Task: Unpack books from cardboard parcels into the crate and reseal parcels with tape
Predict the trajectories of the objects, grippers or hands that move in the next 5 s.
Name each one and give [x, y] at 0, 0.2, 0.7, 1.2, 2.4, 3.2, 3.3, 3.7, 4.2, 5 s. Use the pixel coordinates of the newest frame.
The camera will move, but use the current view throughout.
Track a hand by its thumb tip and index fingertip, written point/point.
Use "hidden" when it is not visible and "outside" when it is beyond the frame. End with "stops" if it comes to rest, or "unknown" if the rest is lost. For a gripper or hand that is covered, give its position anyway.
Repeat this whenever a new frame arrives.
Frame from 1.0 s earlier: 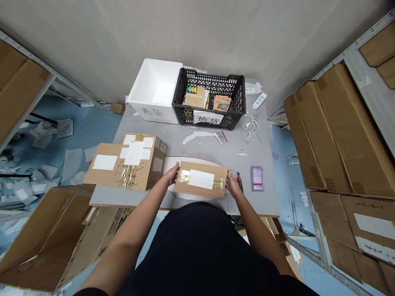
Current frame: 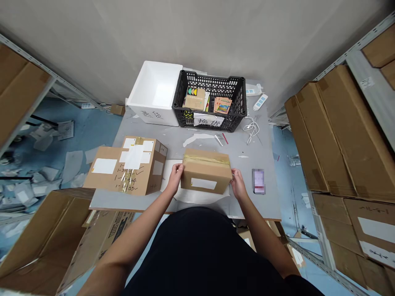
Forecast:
small taped cardboard parcel: [206, 172] [205, 179] [205, 182] stops
red and black utility knife: [241, 187] [241, 187] [241, 186] hidden [193, 182] [195, 183] [196, 183] [199, 183] [215, 186] [240, 192]
left hand: [182, 166]/[183, 166] [184, 183]/[182, 178] [184, 187]/[182, 181] [183, 188]/[182, 182] [183, 189]/[181, 184] stops
right hand: [235, 172]/[231, 170] [228, 186]/[229, 180] [238, 194]/[243, 189] unknown

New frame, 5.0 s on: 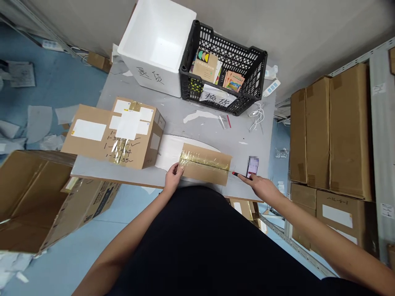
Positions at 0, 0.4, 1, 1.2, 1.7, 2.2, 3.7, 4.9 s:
red and black utility knife: [241, 177] [251, 176] [239, 174] [240, 176] [239, 175] [239, 177] [240, 185] [237, 188]
left hand: [183, 167]/[181, 163] [184, 167]/[176, 157] [210, 166]/[211, 153] stops
right hand: [258, 185]/[239, 175] [254, 184]/[252, 172] [242, 180]/[240, 170] [243, 182]/[240, 172] [242, 180]/[240, 170] [243, 183]/[240, 173] [243, 192]/[239, 180] [240, 193]/[237, 182]

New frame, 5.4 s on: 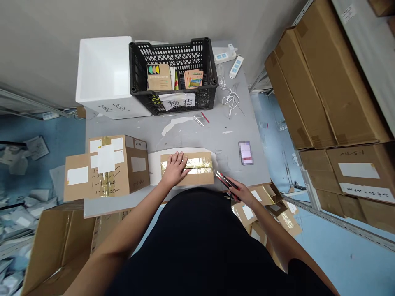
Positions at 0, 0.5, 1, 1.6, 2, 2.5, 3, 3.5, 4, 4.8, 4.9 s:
red and black utility knife: [226, 182] [224, 181] [213, 153] [216, 147] [221, 164] [220, 154] [225, 168] stops
left hand: [189, 170]/[188, 157] [186, 166]/[183, 153] [175, 169]/[171, 165] [167, 159]/[162, 151] [174, 162]/[165, 152] [182, 174]/[175, 161] [190, 172]/[187, 159] unknown
right hand: [229, 188]/[227, 177] [226, 185]/[224, 180] [213, 157]/[213, 153] [215, 154]/[216, 149] [219, 167]/[220, 163] [221, 158]/[221, 152] [227, 174]/[225, 163] stops

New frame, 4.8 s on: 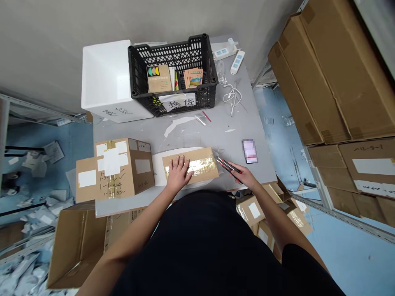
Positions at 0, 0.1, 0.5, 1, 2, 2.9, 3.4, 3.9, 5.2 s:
red and black utility knife: [228, 168] [228, 168] [229, 173] [230, 175] [233, 174] [230, 177] [231, 183] [233, 157] [222, 163]
left hand: [192, 172]/[189, 160] [192, 173]/[189, 160] [193, 173]/[190, 160] [193, 173]/[190, 160] [192, 174]/[189, 161] [193, 173]/[189, 161] [192, 173]/[189, 161] [191, 177]/[191, 165] [182, 183]/[187, 176]
right hand: [231, 171]/[228, 162] [231, 172]/[228, 163] [232, 177]/[229, 166] [233, 181]/[230, 170] [236, 179]/[233, 169] [233, 183]/[229, 172] [236, 190]/[232, 179] [231, 163]/[234, 156] [195, 168]/[190, 157]

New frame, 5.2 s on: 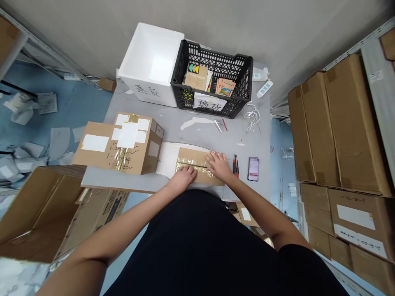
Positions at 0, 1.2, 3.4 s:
right hand: [207, 168]/[206, 156] [208, 154]/[207, 150] [210, 175]/[206, 167]

